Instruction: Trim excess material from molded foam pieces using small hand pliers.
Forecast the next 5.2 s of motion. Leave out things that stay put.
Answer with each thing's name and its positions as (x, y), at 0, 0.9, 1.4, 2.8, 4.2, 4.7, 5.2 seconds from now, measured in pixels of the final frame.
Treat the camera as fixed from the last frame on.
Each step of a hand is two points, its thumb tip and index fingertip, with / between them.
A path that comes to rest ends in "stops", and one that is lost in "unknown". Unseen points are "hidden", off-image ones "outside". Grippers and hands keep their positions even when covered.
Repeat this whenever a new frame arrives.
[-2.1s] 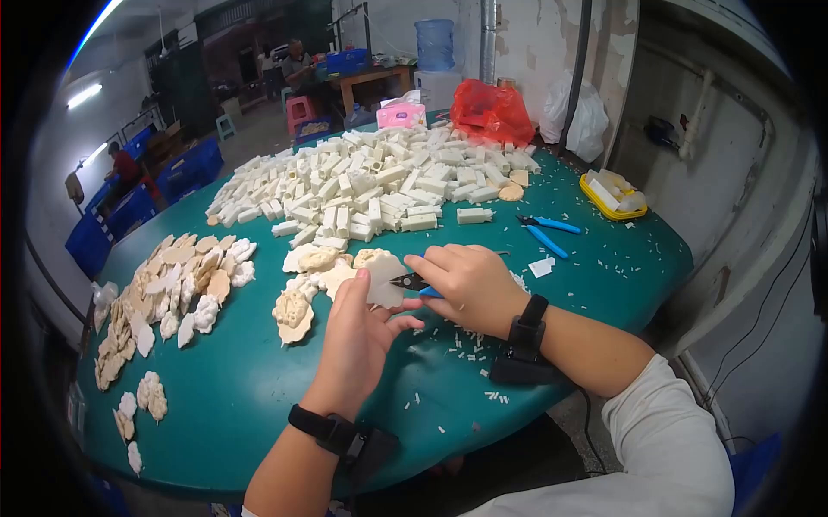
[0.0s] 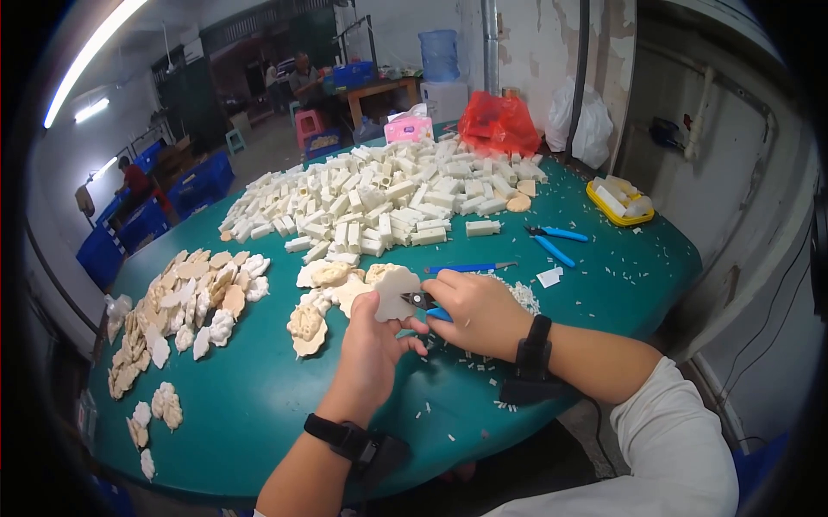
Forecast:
blue-handled cutting pliers: (428, 304) (429, 303) (430, 298) (429, 308) (425, 317) (435, 289) (451, 291)
white molded foam piece: (395, 295) (399, 293) (275, 262) (353, 288) (358, 305) (346, 307) (367, 324)
cream molded foam piece: (351, 293) (351, 293) (351, 293) (370, 300) (375, 296) (387, 293) (413, 311)
left hand: (373, 289)/(400, 291) (379, 292)/(413, 288) (272, 256)/(284, 250) (345, 316)/(362, 292) (369, 309)/(366, 297) (364, 291)/(368, 285) (384, 310)/(389, 302)
right hand: (433, 322)/(429, 292) (437, 325)/(435, 295) (436, 315)/(432, 293) (430, 321)/(424, 298) (423, 333)/(413, 310) (426, 303)/(413, 260) (431, 310)/(421, 261)

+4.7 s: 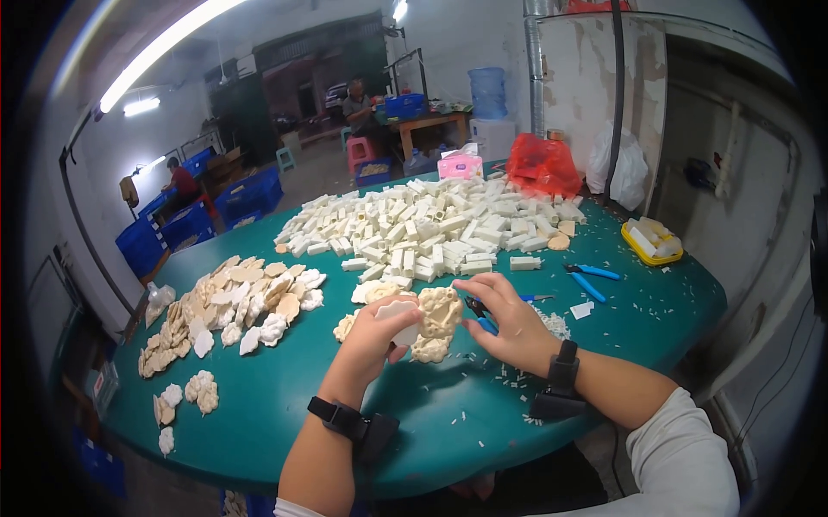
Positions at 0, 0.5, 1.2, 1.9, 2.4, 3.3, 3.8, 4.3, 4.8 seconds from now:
blue-handled cutting pliers: (480, 313) (494, 314) (491, 308) (478, 323) (478, 325) (478, 327) (494, 304) (471, 338) (468, 338)
white molded foam piece: (399, 322) (417, 338) (422, 324) (400, 321) (399, 323) (395, 322) (397, 316) (405, 313) hidden
cream molded foam piece: (439, 311) (462, 328) (457, 314) (437, 324) (435, 326) (433, 329) (429, 319) (435, 325) (428, 323)
left hand: (417, 309)/(420, 305) (434, 326)/(438, 321) (450, 316)/(456, 311) (421, 331)/(435, 310) (416, 332)/(434, 314) (414, 332)/(435, 319) (409, 323)/(432, 318) (423, 307)/(438, 313) (419, 302)/(437, 316)
right hand: (471, 325)/(463, 286) (475, 330)/(472, 286) (464, 319)/(475, 293) (465, 330)/(465, 311) (467, 331)/(467, 313) (467, 334)/(465, 315) (476, 311)/(481, 291) (470, 351)/(435, 311) (471, 353)/(436, 315)

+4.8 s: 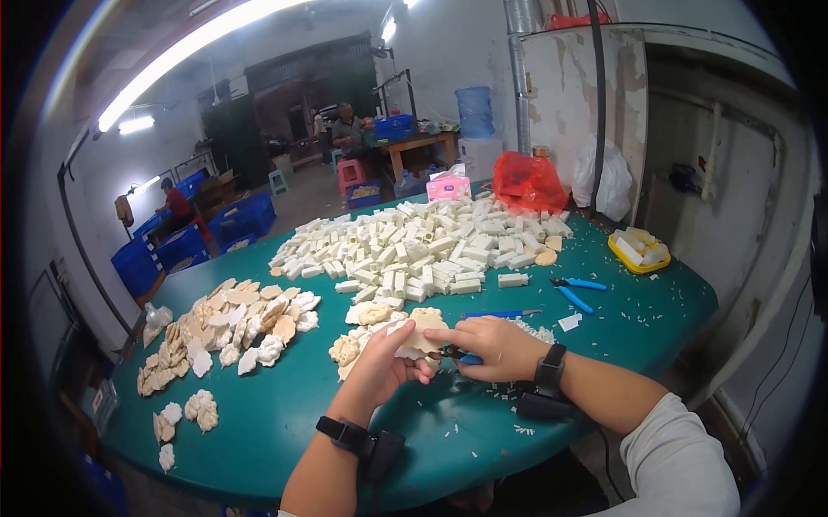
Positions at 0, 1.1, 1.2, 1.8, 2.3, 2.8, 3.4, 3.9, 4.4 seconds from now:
blue-handled cutting pliers: (459, 354) (453, 324) (451, 327) (449, 332) stops
cream molded foam piece: (418, 340) (408, 324) (408, 325) (416, 332) stops
left hand: (410, 321)/(428, 333) (383, 309)/(401, 309) (386, 313)/(402, 310) (397, 326)/(412, 312) (395, 321)/(410, 313) (394, 316)/(410, 313) (394, 325)/(411, 315) stops
right hand: (463, 368)/(427, 332) (469, 338)/(448, 295) (468, 346)/(447, 299) (468, 350)/(448, 310) (464, 353)/(446, 314) (463, 353)/(448, 320) stops

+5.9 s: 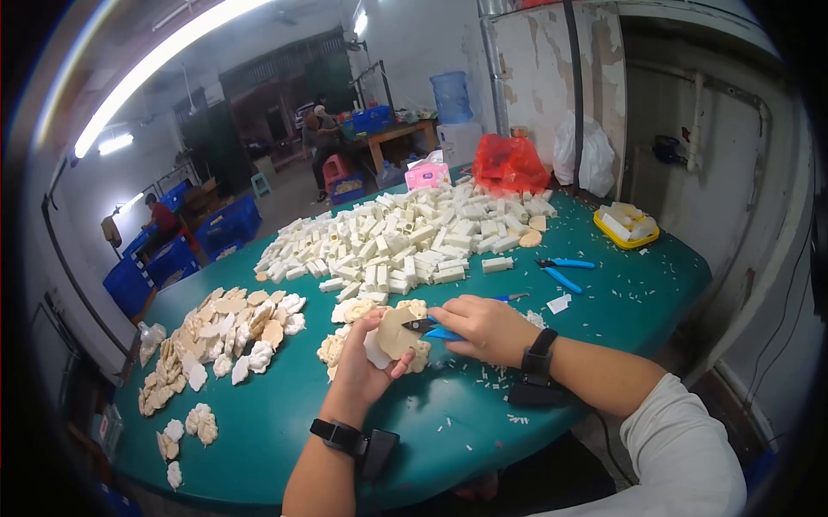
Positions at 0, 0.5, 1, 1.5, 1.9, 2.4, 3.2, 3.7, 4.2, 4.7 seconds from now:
blue-handled cutting pliers: (432, 328) (432, 381) (432, 368) (435, 366) (449, 306) (462, 297) (454, 312) (454, 316) (456, 316) (449, 310)
cream molded foam piece: (397, 333) (361, 326) (364, 329) (371, 341) (370, 339) (391, 344) (395, 364) (396, 362) (399, 365) (371, 356)
cream molded foam piece: (415, 358) (411, 356) (423, 344) (436, 331) (446, 321) (433, 322) (412, 337) (412, 339) (413, 340) (384, 326)
left hand: (376, 317)/(389, 314) (359, 309)/(365, 306) (369, 320)/(357, 307) (377, 323)/(365, 313) (374, 317)/(364, 310) (400, 323)/(387, 310) (415, 337)/(417, 327) (415, 339)/(407, 325) (413, 335)/(412, 327) (367, 314)/(383, 307)
right hand: (453, 344)/(436, 315) (451, 387)/(424, 369) (444, 380)/(427, 358) (450, 378)/(431, 359) (454, 323)/(441, 274) (448, 314)/(443, 275) (436, 329)/(431, 301) (440, 335)/(428, 308) (440, 336)/(430, 309) (454, 327)/(446, 295)

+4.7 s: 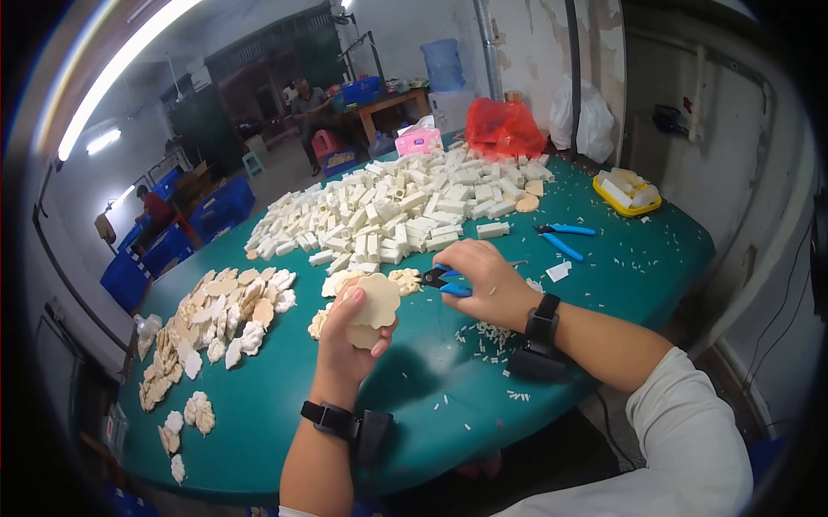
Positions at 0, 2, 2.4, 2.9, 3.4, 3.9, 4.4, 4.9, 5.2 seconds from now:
blue-handled cutting pliers: (442, 280) (434, 303) (434, 307) (434, 311) (434, 310) (433, 311) (433, 310) (432, 313) (435, 321)
cream molded foam piece: (362, 332) (386, 335) (385, 340) (384, 341) (382, 341) (383, 341) (376, 338) (381, 343) (379, 346)
cream molded foam piece: (374, 300) (396, 306) (395, 312) (394, 316) (394, 315) (393, 316) (389, 313) (395, 319) (397, 326)
left hand: (356, 288)/(373, 280) (390, 292)/(387, 286) (397, 295)/(392, 293) (399, 298)/(394, 298) (398, 298)/(394, 297) (397, 298)/(394, 297) (390, 296)/(389, 296) (398, 302)/(396, 300) (401, 308)/(397, 309)
right hand: (448, 298)/(439, 265) (446, 318)/(426, 284) (448, 321)/(428, 289) (450, 323)/(429, 292) (450, 323)/(431, 296) (450, 325)/(437, 302) (447, 324)/(440, 302) (448, 326)/(429, 297) (451, 332)/(432, 307)

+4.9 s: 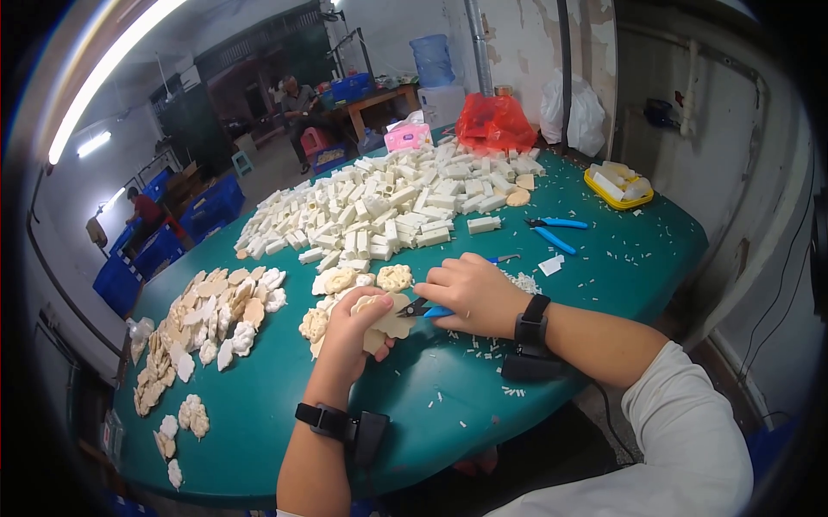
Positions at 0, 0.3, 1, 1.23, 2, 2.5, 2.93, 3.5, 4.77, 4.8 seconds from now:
blue-handled cutting pliers: (424, 309) (427, 316) (430, 346) (429, 345) (431, 346) (430, 347) (431, 347) (430, 335) (429, 302) (429, 302)
cream molded foam piece: (373, 340) (371, 343) (366, 362) (367, 364) (370, 364) (369, 365) (369, 365) (374, 356) hidden hidden
cream molded foam piece: (387, 315) (388, 322) (397, 353) (397, 356) (398, 355) (397, 356) (397, 356) (400, 342) (248, 298) (251, 297)
left hand: (389, 298)/(387, 296) (393, 304)/(389, 305) (406, 338)/(402, 340) (408, 340)/(403, 342) (409, 341)/(404, 342) (410, 341)/(405, 343) (409, 343)/(403, 343) (404, 326)/(401, 322) (258, 289)/(247, 281) (267, 294)/(254, 285)
right hand: (440, 321)/(420, 292) (443, 328)/(424, 303) (450, 352)/(423, 332) (450, 349)/(424, 330) (455, 351)/(433, 331) (453, 354)/(435, 333) (452, 353)/(435, 333) (442, 344)/(418, 319) (430, 314)/(420, 291) (429, 315)/(419, 292)

